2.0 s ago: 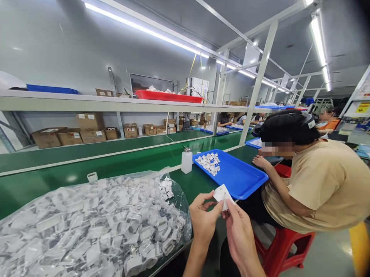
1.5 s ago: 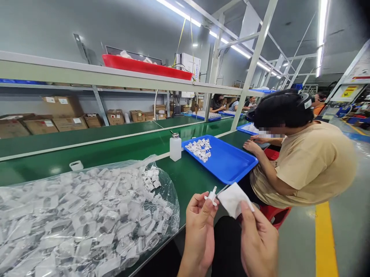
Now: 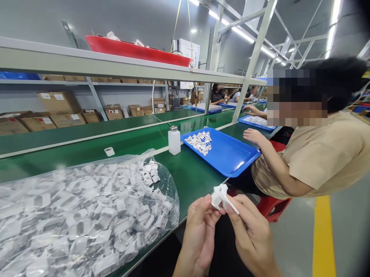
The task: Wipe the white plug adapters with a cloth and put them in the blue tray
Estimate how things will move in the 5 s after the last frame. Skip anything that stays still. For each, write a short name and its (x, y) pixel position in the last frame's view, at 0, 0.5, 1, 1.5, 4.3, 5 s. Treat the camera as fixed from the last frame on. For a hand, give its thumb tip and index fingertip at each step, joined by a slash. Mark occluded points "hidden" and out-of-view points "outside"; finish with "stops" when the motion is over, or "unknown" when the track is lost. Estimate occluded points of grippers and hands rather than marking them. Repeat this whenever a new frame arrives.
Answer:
white wiping cloth: (226, 199) (232, 196) (226, 196) (254, 191) (192, 163) (195, 162)
white plug adapter: (217, 200) (231, 206) (223, 205) hidden (217, 153) (217, 153)
white dispenser bottle with metal cap: (174, 141) (174, 141) (174, 141) (174, 141) (182, 151) (176, 140)
left hand: (211, 193)/(216, 198) (237, 214)/(231, 203) (226, 211)/(230, 204) (226, 147)/(220, 144) (185, 154)/(187, 146) (182, 140)/(178, 137)
right hand: (228, 208)/(218, 196) (239, 196)/(235, 194) (233, 216)/(222, 199) (266, 189)/(250, 184) (199, 154)/(195, 153) unknown

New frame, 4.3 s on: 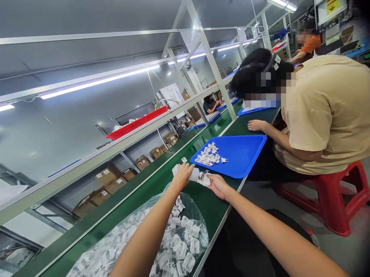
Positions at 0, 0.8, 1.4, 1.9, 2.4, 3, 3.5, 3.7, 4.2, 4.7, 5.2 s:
white wiping cloth: (205, 180) (207, 178) (209, 177) (210, 179) (212, 190) (212, 211) (211, 208) (217, 210) (229, 173) (217, 192) (219, 198)
white plug adapter: hidden hidden hidden (202, 204) (211, 207) (209, 211) (211, 211) (210, 212) (209, 186) (208, 205) (200, 205)
white dispenser bottle with metal cap: (191, 174) (186, 166) stops
left hand: (195, 175)/(194, 168) (190, 164)/(186, 163) (193, 197)/(191, 193) (197, 209)/(202, 196) (211, 215)/(205, 202) (207, 218)/(213, 209) (207, 222)/(215, 213) (208, 219)/(212, 209) (212, 192)/(208, 184) (216, 210)/(202, 204) (198, 207)/(202, 206)

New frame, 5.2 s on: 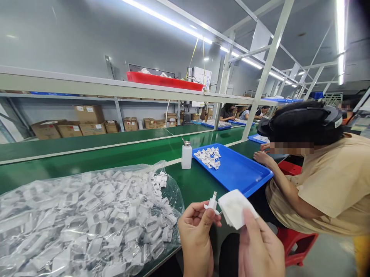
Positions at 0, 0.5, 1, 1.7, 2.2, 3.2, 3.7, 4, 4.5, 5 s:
white wiping cloth: (235, 209) (221, 210) (235, 209) (230, 213) (230, 215) (238, 219) (235, 211) (222, 210) (239, 209) (250, 203)
white plug adapter: (212, 205) (210, 208) (211, 203) (220, 210) (219, 212) (222, 211) (222, 213) (214, 210) (221, 215) (214, 206)
left hand: (213, 207)/(212, 206) (215, 209)/(215, 208) (205, 200)/(216, 202) (216, 207)/(223, 217) (212, 205)/(222, 218) (229, 218)/(218, 207) (228, 219)/(221, 211) (216, 217)/(215, 211) (224, 222)/(221, 213) (212, 203)/(217, 209)
right hand: (243, 210)/(231, 205) (222, 232)/(214, 209) (245, 212)/(241, 199) (233, 217)/(221, 208) (233, 219)/(222, 205) (238, 220)/(227, 214) (239, 209)/(230, 206) (227, 224)/(217, 206) (242, 217)/(236, 202) (255, 211)/(251, 200)

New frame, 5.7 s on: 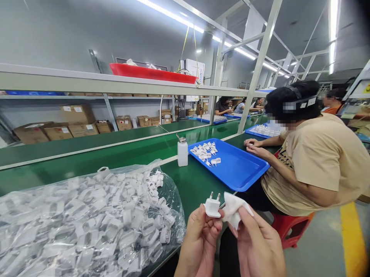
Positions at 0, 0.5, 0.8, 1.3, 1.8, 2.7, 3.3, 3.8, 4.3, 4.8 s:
white wiping cloth: (235, 209) (227, 214) (231, 204) (253, 195) (240, 197) (221, 199) (214, 201) (223, 199) (217, 193) (206, 199)
white plug adapter: (212, 208) (215, 208) (215, 204) (231, 161) stops
white plug adapter: hidden hidden hidden hidden hidden (177, 204) (178, 190) (183, 190) (200, 194) (199, 198)
left hand: (208, 206)/(216, 210) (211, 212)/(212, 199) (217, 204)/(214, 195) (238, 161)/(237, 152) (180, 195)/(183, 185) (164, 209)/(178, 209) (172, 193)/(176, 198) (183, 193)/(183, 195) (199, 199)/(196, 184) (195, 201)/(202, 196)
right hand: (240, 208)/(231, 210) (225, 213)/(216, 217) (232, 203)/(232, 223) (260, 191)/(251, 190) unknown

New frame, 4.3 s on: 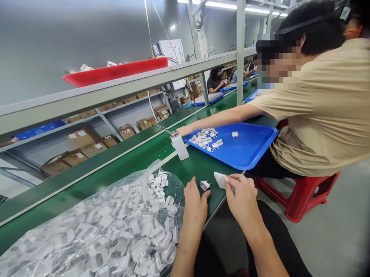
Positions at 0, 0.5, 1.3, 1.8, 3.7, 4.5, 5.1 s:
white wiping cloth: (221, 180) (210, 189) (203, 190) (246, 180) hidden hidden (229, 202)
white plug adapter: (205, 185) (205, 189) (204, 191) (200, 188) (202, 223) (200, 210) (202, 213)
left hand: (204, 191)/(198, 176) (201, 194)/(208, 186) (201, 195)/(211, 193) (204, 188)/(206, 192) (196, 238)/(209, 214) (204, 214)/(195, 206) (211, 213)/(191, 209)
right hand: (224, 182)/(218, 180) (213, 199)/(201, 189) (207, 197)/(196, 193) (243, 178)/(241, 178) unknown

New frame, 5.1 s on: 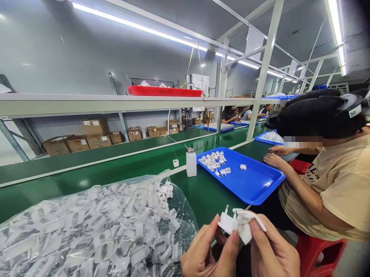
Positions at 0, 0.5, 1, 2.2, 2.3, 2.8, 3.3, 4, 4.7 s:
white wiping cloth: (247, 223) (244, 226) (239, 218) (262, 226) (259, 223) (249, 219) (245, 223) (236, 230) (245, 216)
white plug adapter: (227, 223) (231, 222) (219, 217) (248, 230) (247, 229) (235, 223) (227, 217) (218, 215) (218, 213)
left hand: (233, 227)/(220, 216) (238, 229)/(225, 218) (213, 214)/(222, 218) (250, 236)/(243, 223) (250, 237)/(244, 223) (238, 231)/(226, 218) (232, 224)/(218, 212) (221, 224)/(206, 213) (209, 209)/(217, 215)
right hand: (250, 224)/(242, 213) (243, 226)/(237, 214) (242, 220)/(236, 210) (261, 229)/(253, 222) (262, 227)/(255, 218) (257, 220)/(246, 210) (248, 220)/(237, 209) (237, 229)/(233, 244) (250, 225)/(243, 206)

